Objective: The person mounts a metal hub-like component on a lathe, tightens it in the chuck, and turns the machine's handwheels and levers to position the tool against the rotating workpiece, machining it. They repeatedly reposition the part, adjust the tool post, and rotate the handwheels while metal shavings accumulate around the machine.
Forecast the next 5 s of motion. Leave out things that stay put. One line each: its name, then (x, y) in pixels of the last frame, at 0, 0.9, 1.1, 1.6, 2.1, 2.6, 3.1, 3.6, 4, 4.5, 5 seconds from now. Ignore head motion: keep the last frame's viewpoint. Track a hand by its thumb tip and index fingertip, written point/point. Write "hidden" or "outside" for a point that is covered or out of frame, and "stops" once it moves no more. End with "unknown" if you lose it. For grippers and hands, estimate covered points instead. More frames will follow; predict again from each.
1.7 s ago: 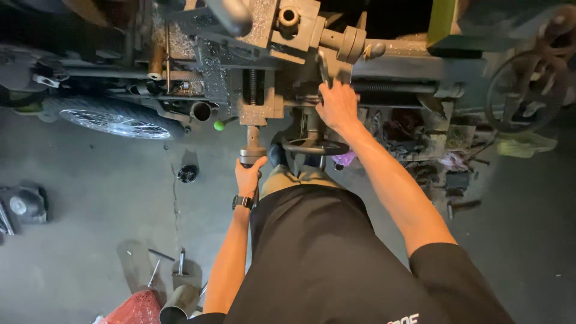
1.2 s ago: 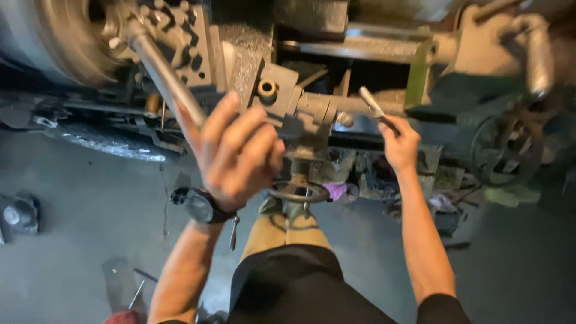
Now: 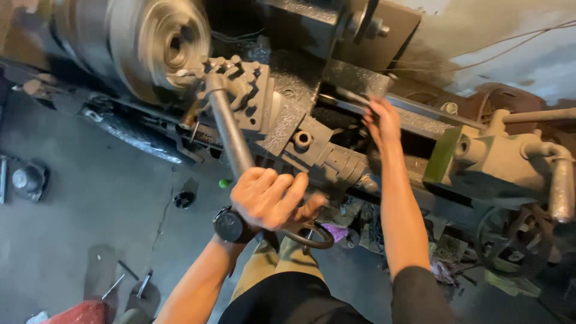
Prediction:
metal T-handle wrench: (356, 99) (318, 168) (312, 172) stops
round metal carriage handwheel: (304, 232) (304, 232) (304, 232) (297, 224) (295, 227) (297, 218) stops
tool post with long steel lever: (229, 131) (207, 165) stops
left hand: (320, 189)/(301, 173) (226, 232)/(211, 214) (240, 232)/(234, 218) (227, 243)/(239, 219) (229, 246)/(241, 219) (231, 245)/(230, 218) (239, 242)/(221, 217) (240, 240)/(216, 217) (240, 239)/(214, 219) (230, 231)/(218, 216) (219, 232)/(215, 223)
right hand: (373, 106)/(369, 102) (304, 193)/(303, 183) (299, 205)/(300, 192) (311, 239)/(316, 231) (293, 237)/(312, 237) (316, 219)/(328, 221) (318, 222)/(329, 224) (319, 223)/(324, 220) stops

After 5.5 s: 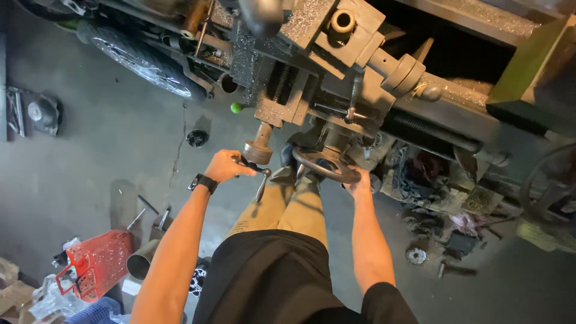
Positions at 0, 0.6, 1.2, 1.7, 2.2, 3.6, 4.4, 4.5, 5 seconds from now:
left hand: (252, 174)/(242, 167) (313, 188)/(301, 173) (331, 160)/(325, 166) (322, 154)/(323, 157) (339, 162)/(337, 167) (331, 159)/(330, 169) (325, 157)/(324, 163) (325, 156)/(323, 161) (320, 150)/(319, 159)
right hand: (356, 166)/(349, 165) (346, 179)/(352, 170) (331, 178)/(354, 176) (347, 181)/(352, 181) (336, 176)/(352, 175) (334, 177)/(353, 178) (351, 181)/(359, 175) (352, 180)/(359, 174) (343, 178)/(354, 177)

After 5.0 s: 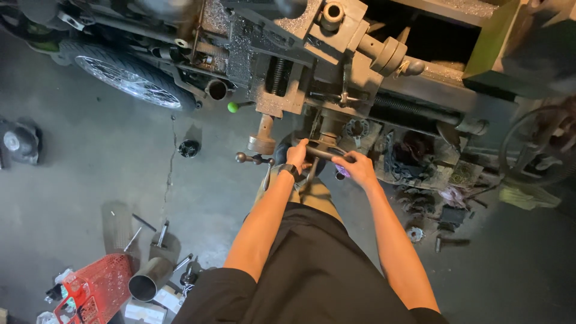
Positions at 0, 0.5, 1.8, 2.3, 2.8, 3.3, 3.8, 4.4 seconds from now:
left hand: (308, 139)/(307, 149) (318, 144)/(297, 148) (304, 140)/(287, 144) (323, 147)/(318, 158) (319, 148)/(318, 157) (315, 145)/(315, 150) (309, 143)/(311, 149) (313, 143)/(316, 149)
right hand: (334, 159)/(344, 159) (322, 159)/(340, 159) (332, 162)/(345, 161) (324, 160)/(343, 160) (318, 160)/(340, 164) (340, 164)/(345, 161) (334, 163)/(342, 166) (326, 160)/(342, 160)

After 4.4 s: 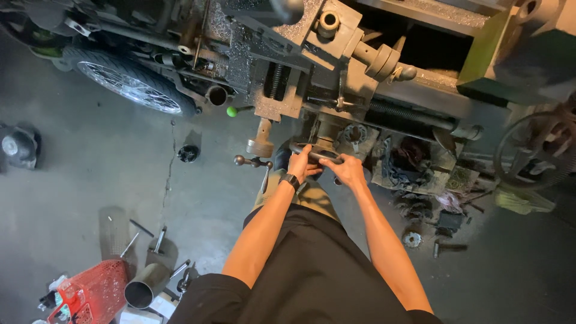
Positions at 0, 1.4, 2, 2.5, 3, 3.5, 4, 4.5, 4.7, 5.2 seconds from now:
left hand: (309, 145)/(312, 151) (313, 147)/(316, 153) (309, 145)/(312, 151) (324, 148)/(323, 155) (318, 147)/(318, 154) (315, 147)/(314, 154) (313, 146)/(314, 152) (313, 145)/(313, 152) (320, 146)/(319, 154) (319, 147)/(319, 154)
right hand: (321, 162)/(337, 162) (336, 163)/(339, 159) (331, 163)/(344, 162) (326, 161)/(342, 164) (320, 159)/(336, 163) (315, 158)/(338, 165) (327, 163)/(340, 163) (325, 162)/(340, 162) stops

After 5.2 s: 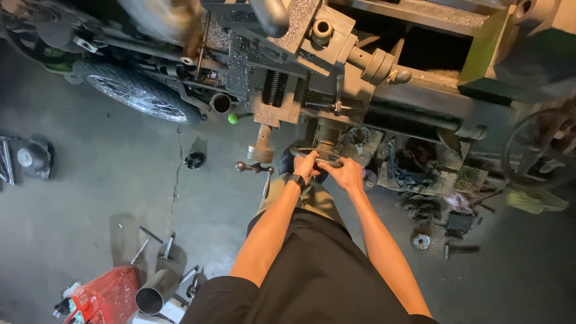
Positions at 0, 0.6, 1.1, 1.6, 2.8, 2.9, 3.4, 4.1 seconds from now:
right hand: (321, 166)/(335, 165) (318, 165)/(333, 165) (315, 164)/(330, 165) (314, 164)/(331, 167) (311, 164)/(331, 167) stops

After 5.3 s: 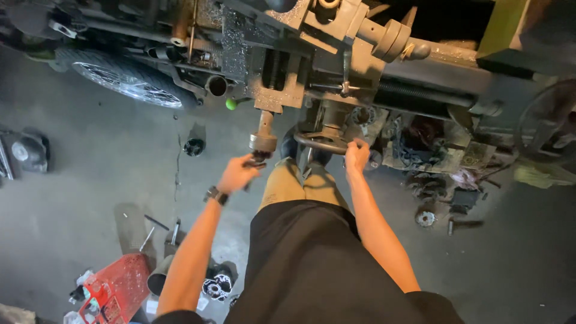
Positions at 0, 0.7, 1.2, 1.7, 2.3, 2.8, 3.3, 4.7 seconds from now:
round metal carriage handwheel: (326, 144) (323, 147) (322, 157) (329, 156) (327, 157) (319, 155) stops
tool post with long steel lever: (281, 4) (281, 4) (281, 4) (281, 4) (281, 4) (281, 4) (281, 4) outside
left hand: (259, 169)/(261, 161) (266, 159)/(258, 161) (258, 154)/(239, 138) (273, 166)/(252, 141) (297, 174)/(297, 162) (112, 83)/(118, 82) (123, 94)/(142, 97) (278, 1)/outside
right hand: (352, 143)/(356, 140) (352, 147)/(350, 141) (321, 160)/(320, 163) (342, 169)/(342, 167) (318, 178)/(318, 172) (244, 164)/(243, 155) (162, 110)/(163, 102) (277, 27)/(296, 4)

